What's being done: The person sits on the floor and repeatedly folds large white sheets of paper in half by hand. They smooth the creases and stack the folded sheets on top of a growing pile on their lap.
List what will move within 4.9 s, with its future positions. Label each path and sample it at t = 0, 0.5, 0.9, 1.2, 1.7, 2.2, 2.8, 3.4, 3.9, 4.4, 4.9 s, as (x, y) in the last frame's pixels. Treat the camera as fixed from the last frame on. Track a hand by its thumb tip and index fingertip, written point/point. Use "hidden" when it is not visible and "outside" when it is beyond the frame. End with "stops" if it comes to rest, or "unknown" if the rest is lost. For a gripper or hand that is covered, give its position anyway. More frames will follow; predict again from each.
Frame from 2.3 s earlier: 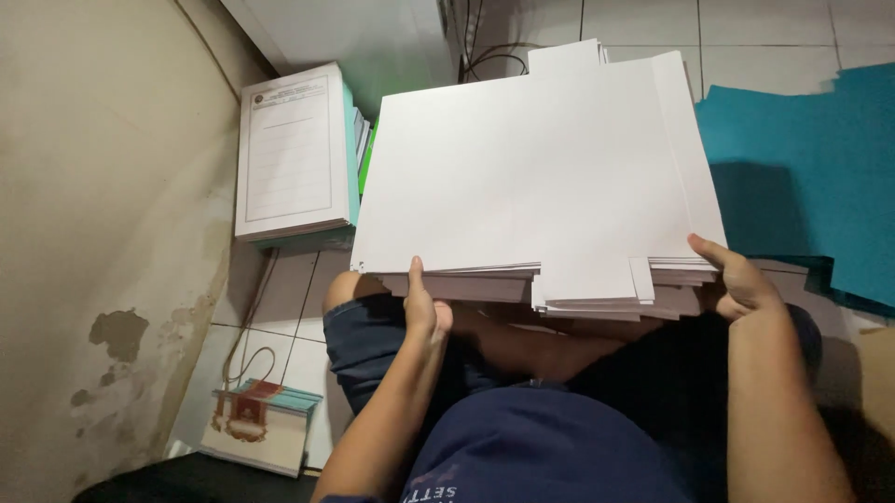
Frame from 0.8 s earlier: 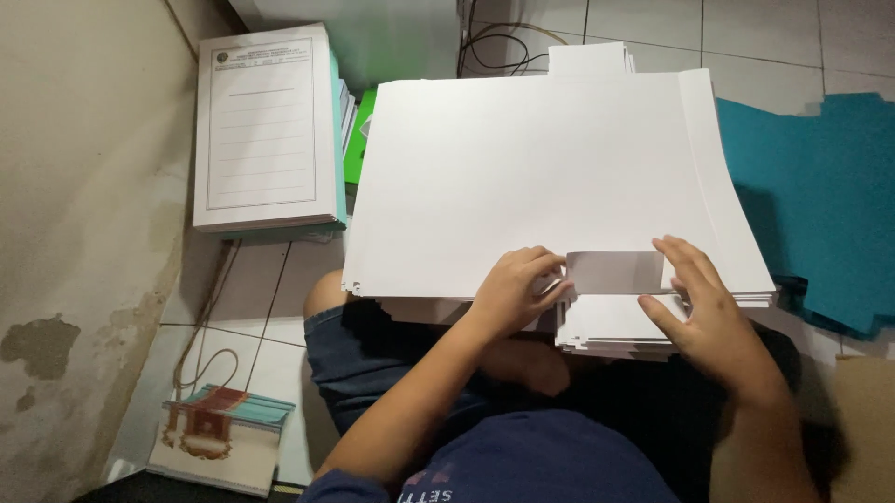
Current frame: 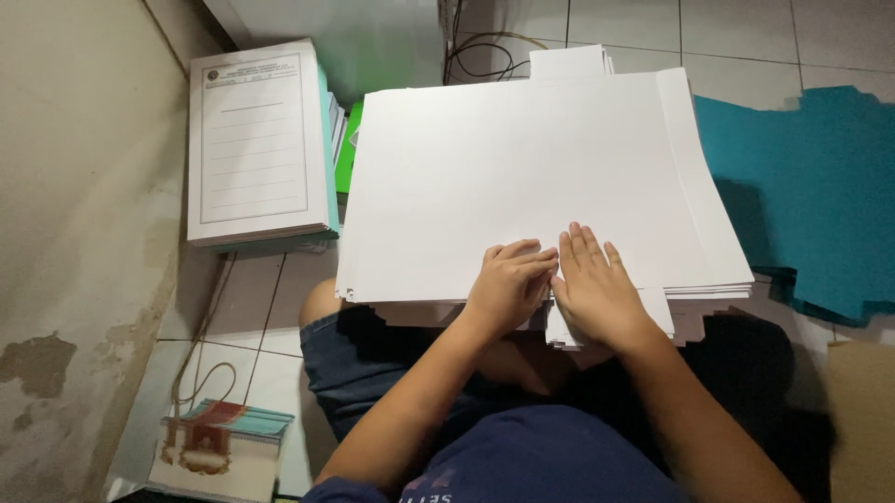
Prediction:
white paper envelope sheet with printed form: (534, 186) (535, 184) (539, 184) (536, 184) (493, 176) (466, 188) (461, 186) (464, 185) (463, 186) (587, 210) (564, 182)
left hand: (551, 275)/(558, 267) (575, 282)/(560, 265) (578, 301)/(548, 272) (568, 293)/(578, 262) (553, 268)/(563, 249) (547, 293)/(570, 260) (557, 299)/(589, 275) (552, 320)/(588, 275) (568, 297)/(583, 283) (587, 429)/(590, 369) (424, 168)/(424, 154)
right hand: (555, 276)/(568, 239) (558, 268)/(572, 229) (624, 264)/(613, 231) (652, 290)/(640, 254) (600, 284)/(590, 261) (652, 266)/(624, 242) (589, 204)/(607, 166) (594, 163)/(614, 134) (602, 162)/(616, 127) (701, 268)/(712, 207) (687, 171)/(686, 163)

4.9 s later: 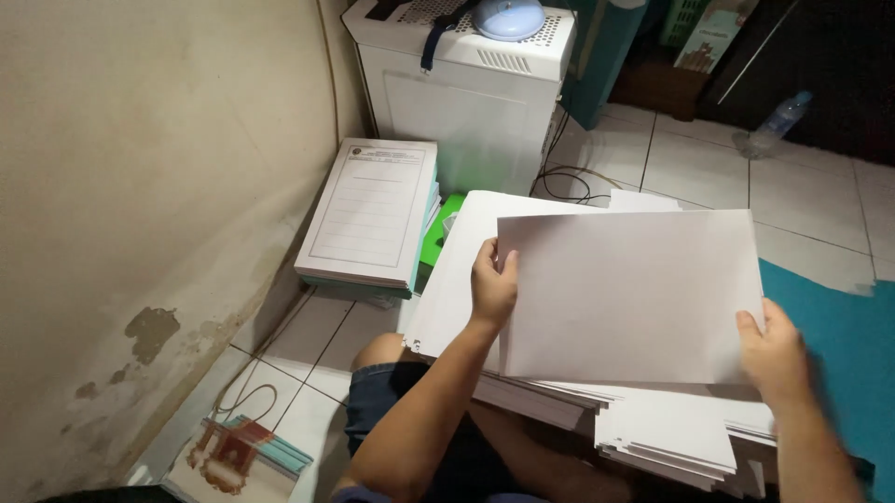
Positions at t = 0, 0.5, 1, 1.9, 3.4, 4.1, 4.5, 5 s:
white paper envelope sheet with printed form: (629, 298) (617, 306) (598, 307) (601, 312) (604, 313) (611, 307) (621, 315) (585, 304)
left hand: (513, 256)/(515, 245) (547, 280)/(514, 247) (568, 302)/(540, 256) (607, 360)/(602, 314) (574, 298)/(560, 261) (535, 265)/(512, 234) (587, 347)/(571, 308) (535, 249)/(526, 227)
right hand: (746, 316)/(745, 311) (684, 322)/(700, 296) (620, 312)/(633, 278) (656, 300)/(683, 278) (626, 316)/(640, 277) (667, 282)/(695, 254) (621, 350)/(656, 324) (604, 272)/(614, 248)

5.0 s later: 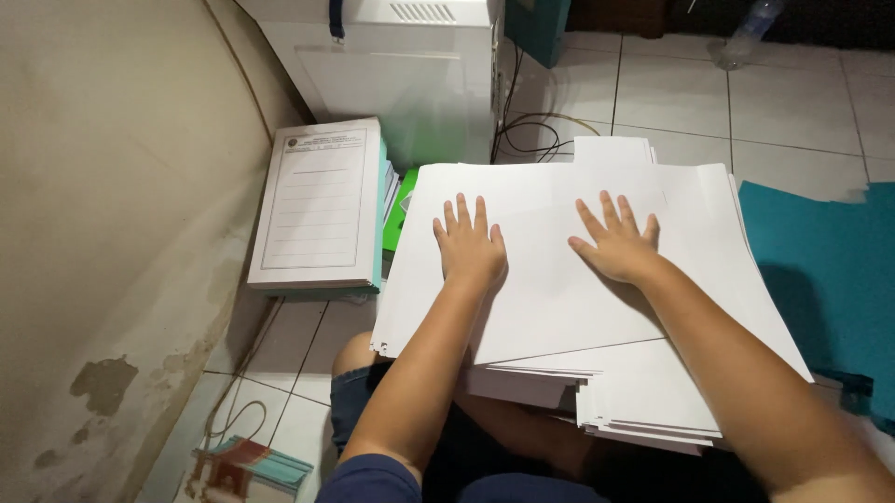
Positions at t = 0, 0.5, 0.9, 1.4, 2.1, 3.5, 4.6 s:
white paper envelope sheet with printed form: (557, 277) (581, 275) (585, 279) (574, 283) (560, 261) (318, 201) (319, 205)
white paper envelope sheet with printed form: (685, 245) (685, 245) (685, 245) (685, 245) (685, 245) (685, 245) (573, 268)
left hand: (493, 229)/(481, 203) (473, 236)/(463, 213) (499, 269)/(489, 234) (520, 362)/(500, 308) (406, 333)/(428, 314) (283, 284)/(249, 263) (565, 369)/(566, 359)
right hand: (572, 238)/(581, 208) (661, 254)/(679, 221) (654, 265)/(698, 240) (690, 278)/(712, 292) (616, 289)/(627, 260) (324, 289)/(346, 232) (648, 368)/(642, 355)

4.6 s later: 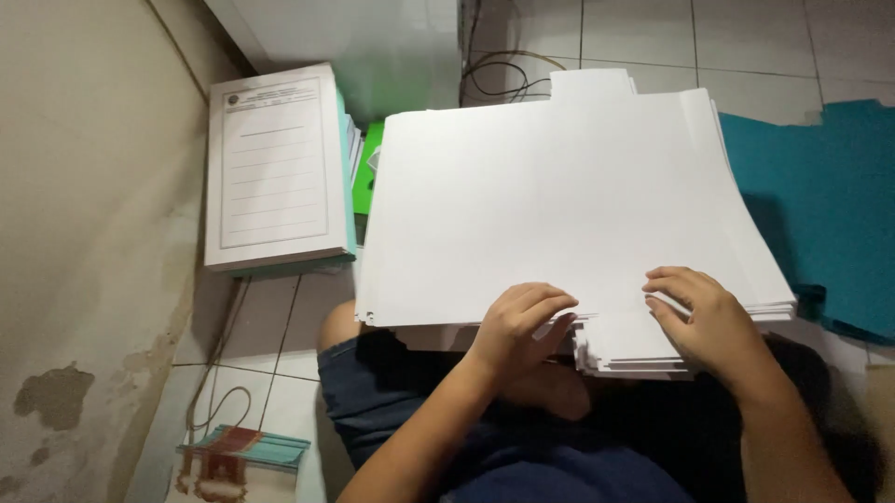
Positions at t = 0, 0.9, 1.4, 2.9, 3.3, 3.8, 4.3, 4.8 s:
white paper envelope sheet with printed form: (559, 210) (566, 206) (563, 208) (558, 206) (554, 201) (494, 211) (484, 210) (470, 215)
left hand: (571, 313)/(571, 303) (615, 334)/(621, 316) (632, 354)/(624, 315) (604, 320)/(613, 289) (582, 303)/(594, 300) (556, 310)/(583, 270) (586, 302)/(621, 271) (595, 318)/(628, 284)
right hand: (647, 302)/(639, 290) (681, 343)/(662, 319) (677, 332)/(658, 304) (627, 289)/(640, 250) (678, 303)/(641, 273) (763, 281)/(756, 251) (686, 265)/(657, 257) (626, 280)/(616, 246)

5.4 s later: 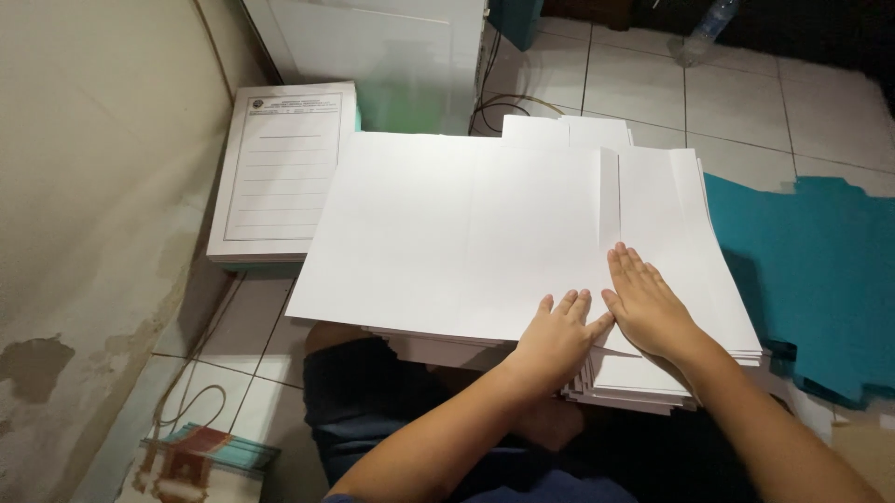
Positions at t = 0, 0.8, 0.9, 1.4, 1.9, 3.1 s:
white paper envelope sheet with printed form: (464, 238) (474, 236) (472, 242) (493, 249) (644, 268) (555, 261)
left hand: (580, 347)/(609, 316) (580, 351)/(610, 310) (580, 341)/(609, 307) (591, 319)/(621, 314) (509, 260)/(520, 239) (504, 231)/(477, 202)
right hand: (601, 288)/(610, 256) (597, 194)/(607, 164) (599, 211)/(608, 179) (721, 254)/(701, 234) (757, 260)/(735, 259) (586, 253)/(598, 219)

